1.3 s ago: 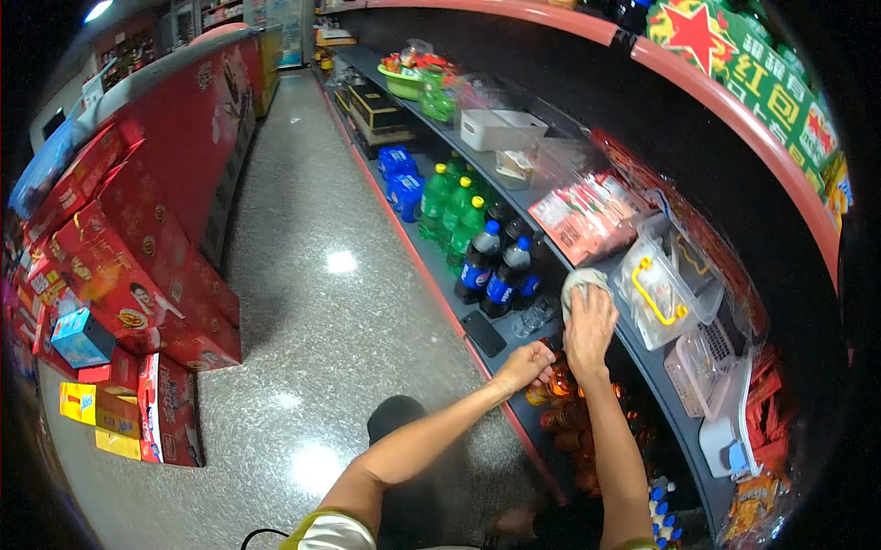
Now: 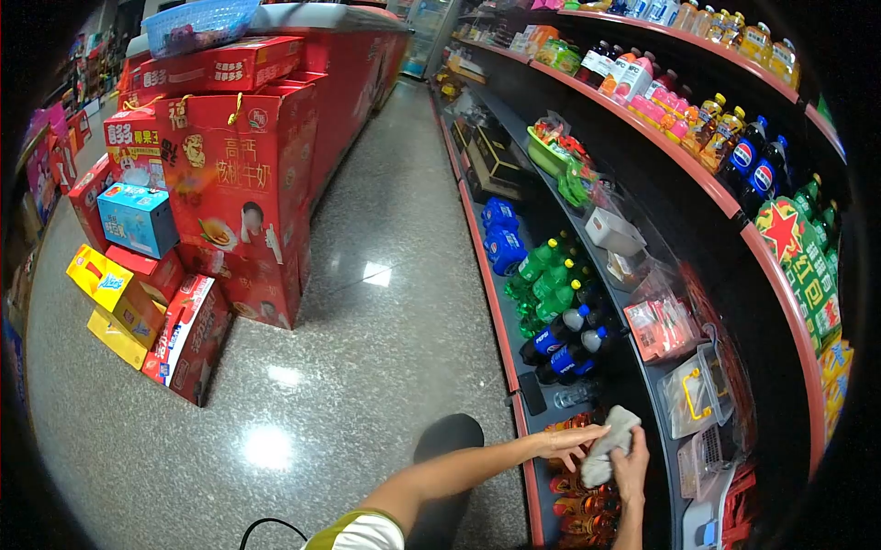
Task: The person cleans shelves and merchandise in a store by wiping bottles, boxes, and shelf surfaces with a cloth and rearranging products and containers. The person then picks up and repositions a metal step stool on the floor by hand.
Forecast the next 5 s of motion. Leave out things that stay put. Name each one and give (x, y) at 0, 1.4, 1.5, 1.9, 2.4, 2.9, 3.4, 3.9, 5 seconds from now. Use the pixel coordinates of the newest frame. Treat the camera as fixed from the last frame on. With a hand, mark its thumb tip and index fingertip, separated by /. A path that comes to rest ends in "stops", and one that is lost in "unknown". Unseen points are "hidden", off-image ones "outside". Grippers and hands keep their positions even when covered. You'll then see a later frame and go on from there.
gray-white cleaning cloth: (610, 444) (580, 409) (579, 408) (575, 402) (572, 401) (573, 404) (580, 412) (582, 444) hidden
left hand: (608, 425)/(605, 439) (570, 376)/(592, 387) (568, 377)/(591, 385) (563, 371)/(586, 377) (560, 369)/(584, 377) (562, 370)/(585, 382) (574, 378)/(596, 390) (584, 396)/(608, 418) unknown
right hand: (616, 452)/(626, 429) outside/(725, 541) (709, 546)/(724, 533) (708, 534)/(722, 520) (703, 515)/(712, 503) (701, 491)/(705, 483) (719, 514)/(722, 509) (573, 437)/(599, 399) unknown

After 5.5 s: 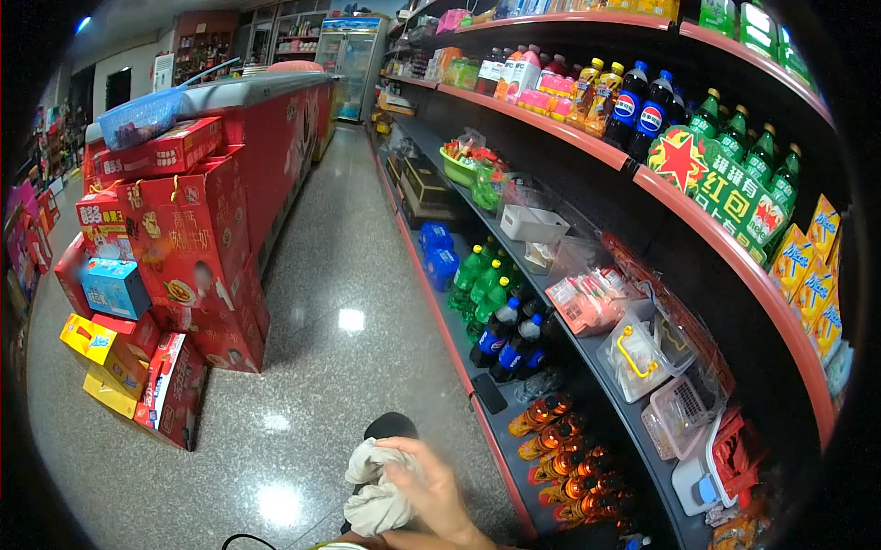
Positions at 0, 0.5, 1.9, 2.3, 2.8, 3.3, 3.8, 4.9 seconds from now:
gray-white cleaning cloth: hidden (351, 490) (350, 490) (353, 492) (355, 496) (355, 496) (357, 498) (355, 511)

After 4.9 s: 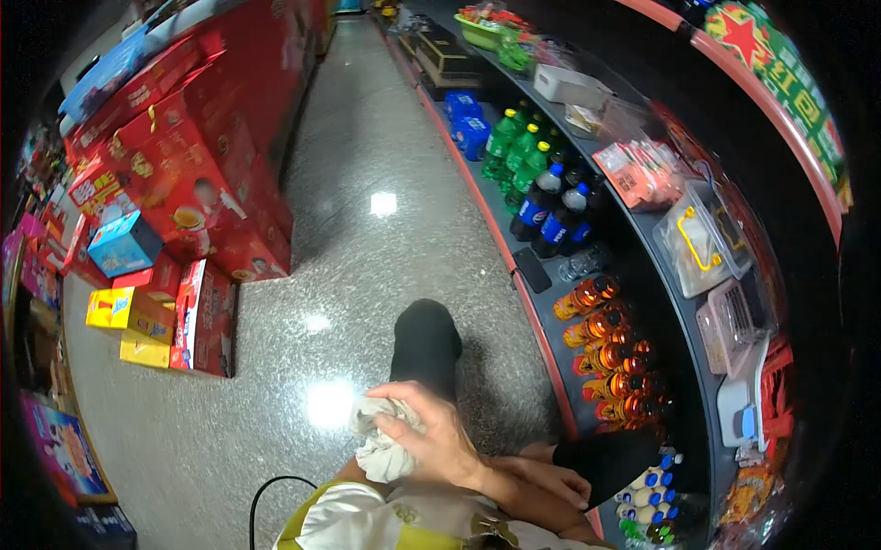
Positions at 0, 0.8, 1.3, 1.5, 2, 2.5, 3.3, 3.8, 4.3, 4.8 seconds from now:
gray-white cleaning cloth: (384, 437) (527, 406) (483, 434) (560, 448) (591, 391) (584, 391) (585, 389) (578, 390) hidden hidden
long red packets in clear plastic wrap: (706, 168) (706, 168) (706, 168) (706, 168) (706, 168) (706, 168) (706, 168) (745, 230) (738, 224) (771, 236)
left hand: (561, 521)/(565, 520) (521, 461)/(524, 464) (522, 479)/(520, 481) (532, 500)/(529, 499) (758, 254)/(742, 254) (701, 254)/(693, 255) (717, 271)/(708, 265) (750, 197)/(733, 216) (729, 198)/(726, 196) (758, 218)/(761, 205)
right hand: (382, 421)/(376, 394) (530, 389)/(538, 362) (477, 440)/(459, 423) (544, 440)/(531, 421) (586, 392)/(586, 382) (580, 395)/(582, 384) (580, 395)/(586, 386) (573, 395)/(578, 387) stops

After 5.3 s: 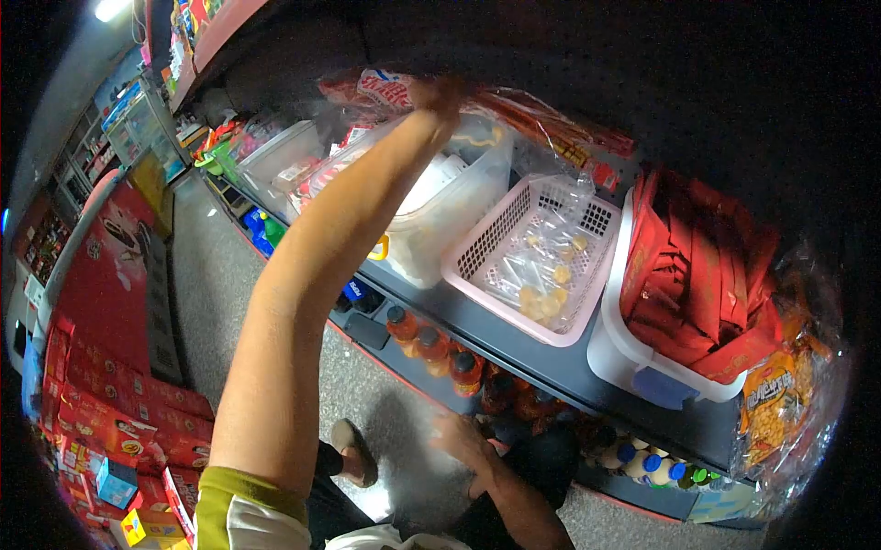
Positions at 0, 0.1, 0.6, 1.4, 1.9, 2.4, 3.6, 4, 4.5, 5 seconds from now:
gray-white cleaning cloth: hidden hidden hidden hidden hidden hidden (398, 320) (337, 278) (307, 281) (271, 231)
long red packets in clear plastic wrap: (485, 107) (479, 111) (482, 117) (539, 75) (567, 123) (562, 127) (493, 112) stops
left hand: (464, 92)/(461, 76) (460, 101)/(462, 84) (474, 109)/(480, 102) (500, 68)/(505, 42) (551, 119)/(556, 106) (553, 95)/(575, 128) (271, 348)/(278, 341) (241, 327)/(251, 319) (251, 327)/(258, 320) (250, 326)/(257, 320)
right hand: (433, 439)/(437, 426) (431, 439)/(436, 426) (425, 439)/(433, 427) (428, 437)/(432, 423) (424, 439)/(430, 424) (424, 433)/(431, 420) (397, 327)/(361, 297) (332, 284)/(306, 264) (298, 293)/(285, 287) (270, 242)/(262, 234)

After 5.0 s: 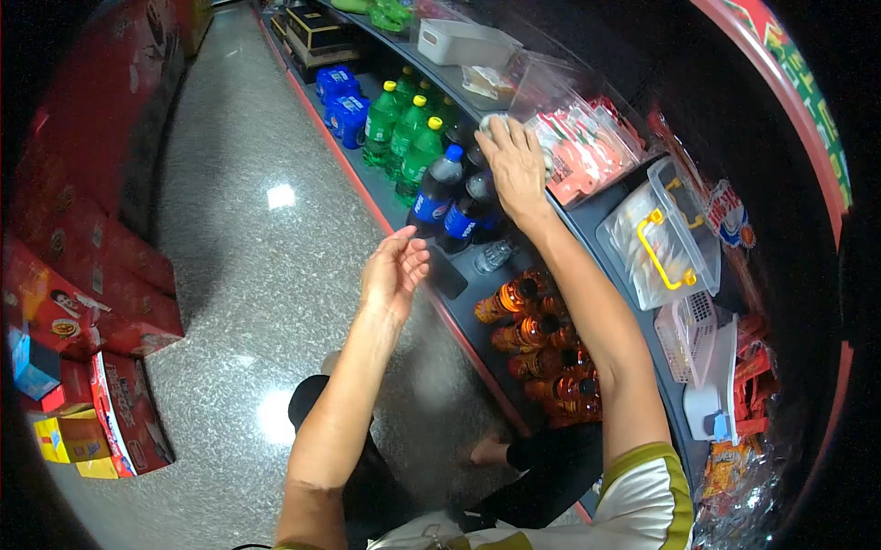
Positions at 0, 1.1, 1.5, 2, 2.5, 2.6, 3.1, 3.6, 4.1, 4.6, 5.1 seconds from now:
gray-white cleaning cloth: (507, 142) (625, 362) (639, 409) (641, 455) (603, 458) (601, 458) (594, 446) (585, 441) (579, 444) (549, 415) (547, 420)
metal step stool: hidden hidden hidden hidden hidden hidden hidden hidden (423, 512) (401, 508) (413, 521)
left hand: (403, 235)/(412, 229) (391, 244)/(402, 237) (393, 248)/(403, 241) (416, 255)/(424, 252) (419, 318)/(421, 322) (430, 368)/(427, 372) (401, 467)/(402, 460) (423, 512)/(433, 500) (425, 513)/(421, 503) (424, 516)/(421, 511) (431, 509)/(427, 508)
right hand: (494, 151)/(486, 133) (621, 381)/(618, 359) (637, 425)/(637, 403) (635, 460)/(654, 438) (589, 473)/(612, 454) (585, 472)/(608, 454) (574, 462)/(601, 443) (565, 458)/(592, 436) (582, 448)/(594, 426) (555, 413)/(560, 392) (548, 413)/(548, 395)

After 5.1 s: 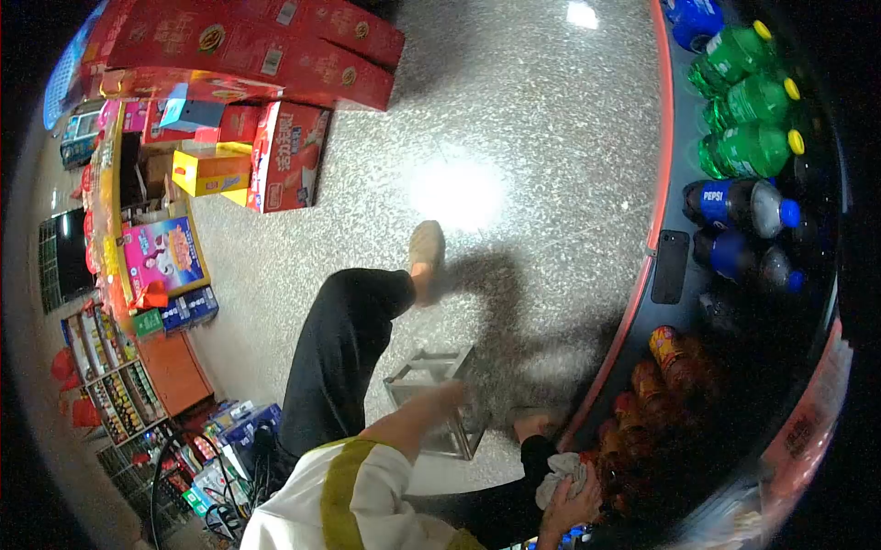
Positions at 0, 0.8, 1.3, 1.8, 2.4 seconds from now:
gray-white cleaning cloth: (562, 478) (424, 530) (404, 407) (501, 278) (507, 234)
metal step stool: (435, 399) (423, 316) (445, 50) (558, 14) (563, 56)
left hand: (453, 406)/(454, 400) (396, 356)/(392, 323) (390, 60)/(389, 115) (528, 18)/(524, 41) (534, 58)/(528, 79)
right hand: (568, 478)/(589, 466) (433, 520)/(483, 508) (424, 398)/(495, 359) (498, 278)/(553, 241) (485, 243)/(542, 215)

